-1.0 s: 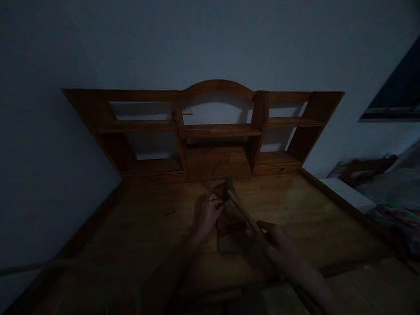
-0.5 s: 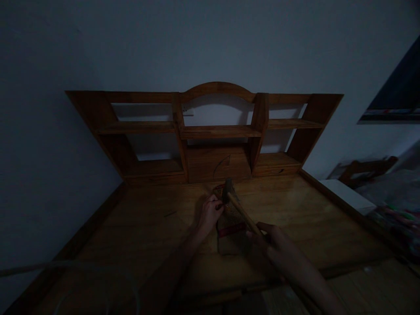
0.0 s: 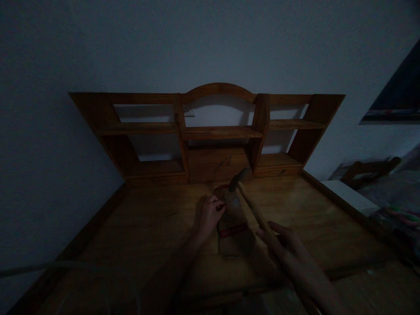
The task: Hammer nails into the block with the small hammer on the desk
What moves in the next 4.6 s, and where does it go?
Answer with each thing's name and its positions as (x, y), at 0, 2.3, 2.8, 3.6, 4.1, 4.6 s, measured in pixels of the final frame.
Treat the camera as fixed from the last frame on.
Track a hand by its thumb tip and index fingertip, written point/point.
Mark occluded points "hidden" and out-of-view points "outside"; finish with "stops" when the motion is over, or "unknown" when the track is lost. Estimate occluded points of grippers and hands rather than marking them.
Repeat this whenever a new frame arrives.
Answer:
small wooden-handled hammer: (260, 220) (279, 225) stops
small metal nail: (172, 215) (172, 215) (188, 209) (214, 200) (225, 205) (226, 207)
right hand: (261, 232)/(257, 231) (277, 228)/(273, 230) stops

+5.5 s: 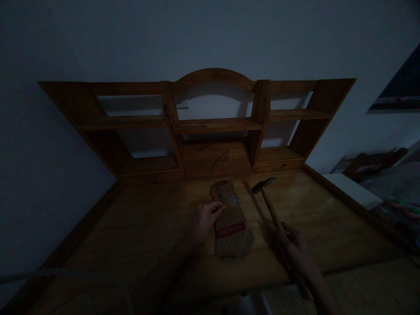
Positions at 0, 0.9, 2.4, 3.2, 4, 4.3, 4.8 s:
small wooden-handled hammer: (278, 223) (266, 222) (270, 224) (276, 225) (255, 230) (254, 231) (252, 233)
right hand: (274, 228)/(271, 227) (267, 238)/(267, 230) (270, 235)/(267, 236) (275, 234)/(273, 239) (257, 245)/(252, 246) (255, 248)/(253, 243) (253, 249)/(253, 249)

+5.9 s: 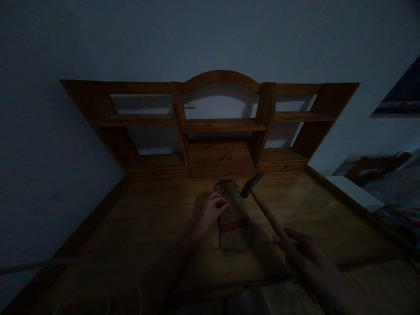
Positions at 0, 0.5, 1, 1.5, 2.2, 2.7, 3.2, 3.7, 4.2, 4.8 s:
small wooden-handled hammer: (276, 225) (270, 227) (258, 226) (257, 224) (267, 224) (262, 222) (256, 220) (260, 225) (256, 227) (256, 228)
right hand: (279, 235)/(278, 234) (274, 236)/(270, 235) (262, 238)/(260, 236) (259, 238)/(256, 235) (266, 232)/(263, 234) (262, 230)/(258, 234) (257, 231)/(254, 235) (261, 237)/(256, 234) (256, 244)/(253, 243) (256, 243)/(254, 243)

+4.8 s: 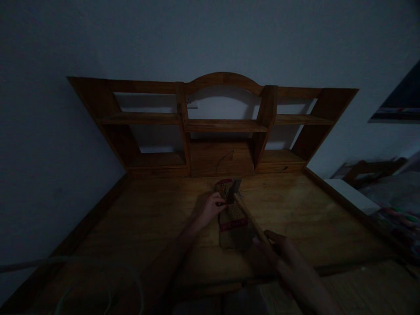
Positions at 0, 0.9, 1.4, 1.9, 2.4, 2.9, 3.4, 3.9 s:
small wooden-handled hammer: (256, 226) (283, 215) (284, 215) (303, 210) (303, 204) (296, 204) (301, 209) (301, 209)
tan block with red bands: (233, 216) (233, 216) (233, 216) (256, 212) (271, 209) (283, 207) stops
left hand: (228, 206)/(227, 206) (222, 204)/(235, 197) (214, 199)/(215, 192) (251, 213)/(242, 189) unknown
right hand: (255, 241)/(254, 241) (279, 218)/(276, 222) (281, 217)/(278, 225) (304, 215)/(299, 218) (307, 210)/(306, 214) (303, 210)/(303, 207) (323, 208)/(317, 214) (339, 210)/(331, 215)

